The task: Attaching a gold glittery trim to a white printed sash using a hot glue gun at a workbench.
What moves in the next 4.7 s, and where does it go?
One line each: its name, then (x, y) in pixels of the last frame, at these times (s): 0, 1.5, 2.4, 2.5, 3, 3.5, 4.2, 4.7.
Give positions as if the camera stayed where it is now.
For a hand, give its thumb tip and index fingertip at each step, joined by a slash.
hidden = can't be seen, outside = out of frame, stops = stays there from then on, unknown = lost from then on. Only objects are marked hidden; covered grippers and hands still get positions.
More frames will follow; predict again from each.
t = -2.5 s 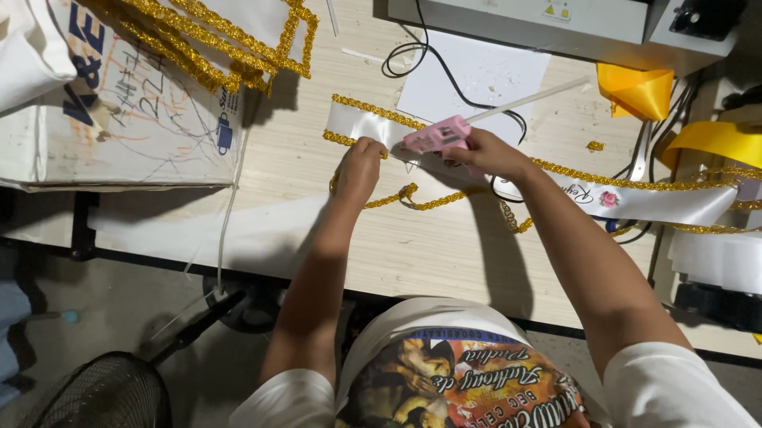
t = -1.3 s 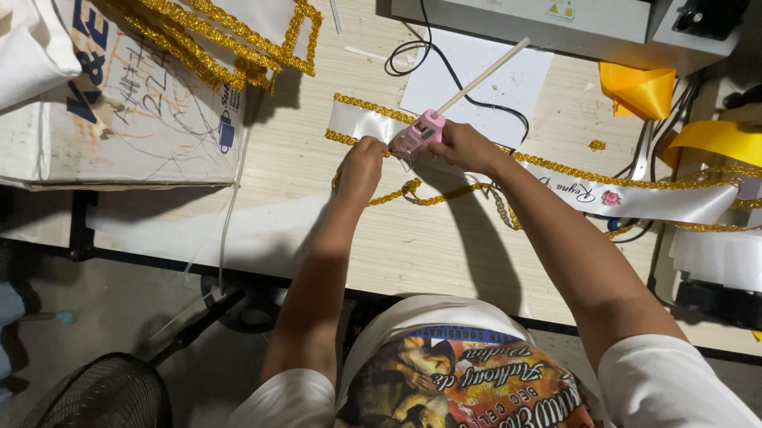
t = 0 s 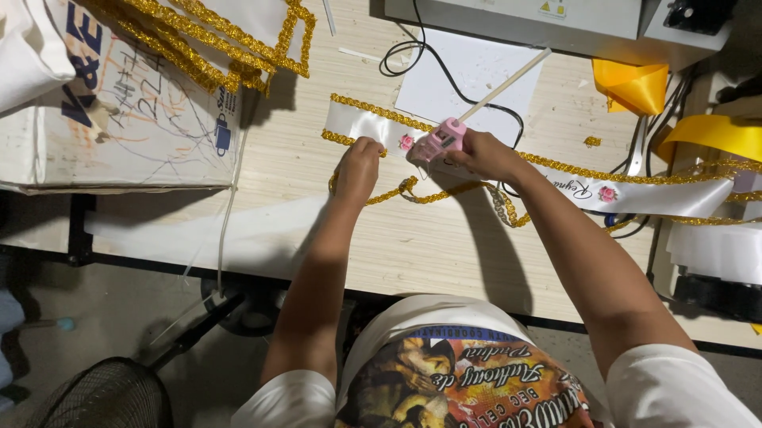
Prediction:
pink hot glue gun: (442, 140) (484, 156) (560, 105) (553, 98) stops
gold glittery trim strip: (408, 187) (408, 187) (407, 188) (407, 187) (408, 182) (424, 207) (382, 226) (414, 222)
left hand: (375, 152)/(381, 148) (378, 152)/(380, 149) (375, 158)/(378, 152) (375, 158)/(378, 151) (377, 156)/(378, 149) (386, 163)/(378, 150) (427, 241)/(434, 235) (462, 259)/(472, 252)
right hand: (447, 155)/(451, 149) (488, 171)/(497, 171) (549, 127)/(549, 123) (543, 118)/(546, 114) (505, 170)/(502, 164) (439, 238)/(437, 230) (423, 217)/(416, 209) (419, 208)/(418, 209)

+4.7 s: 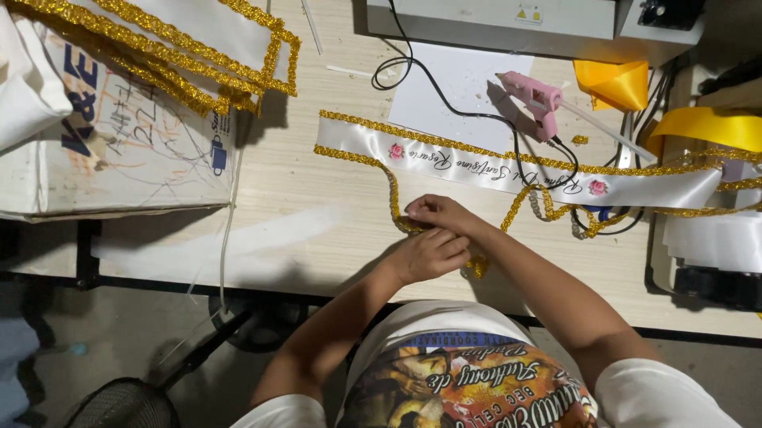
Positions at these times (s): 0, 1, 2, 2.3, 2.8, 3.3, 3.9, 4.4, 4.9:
gold glittery trim strip: (407, 226) (409, 197) (431, 176) (431, 176) (431, 176) (426, 174) (419, 172) stops
left hand: (455, 261)/(464, 253) (374, 183)/(379, 165) (378, 184)/(386, 165) (377, 183)/(386, 165) (377, 184)/(385, 165) (384, 191)/(395, 164) (376, 187)/(397, 164) (376, 189)/(395, 163) (378, 186)/(384, 160)
right hand: (412, 212)/(411, 212) (411, 210)/(416, 207) (451, 179)/(459, 179) (451, 178)/(458, 178) (451, 181)/(456, 176) (448, 192)/(442, 176) (431, 193)/(427, 170) (429, 192)/(417, 168) (436, 188)/(412, 164)

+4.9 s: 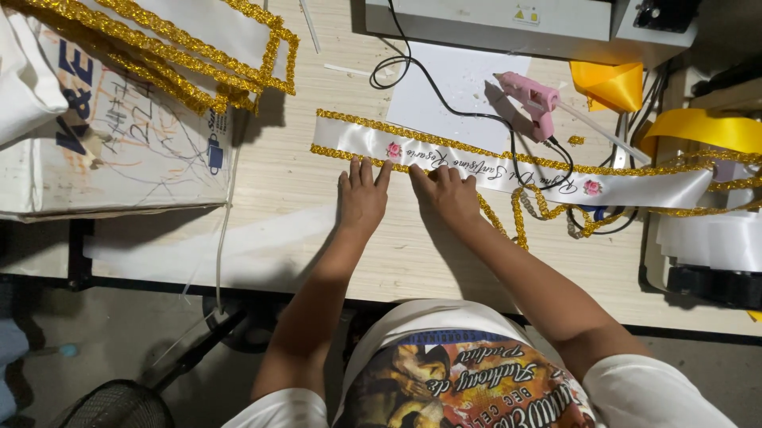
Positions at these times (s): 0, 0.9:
left hand: (380, 186)/(387, 160) (368, 179)/(367, 158)
right hand: (438, 188)/(414, 164) (450, 194)/(444, 169)

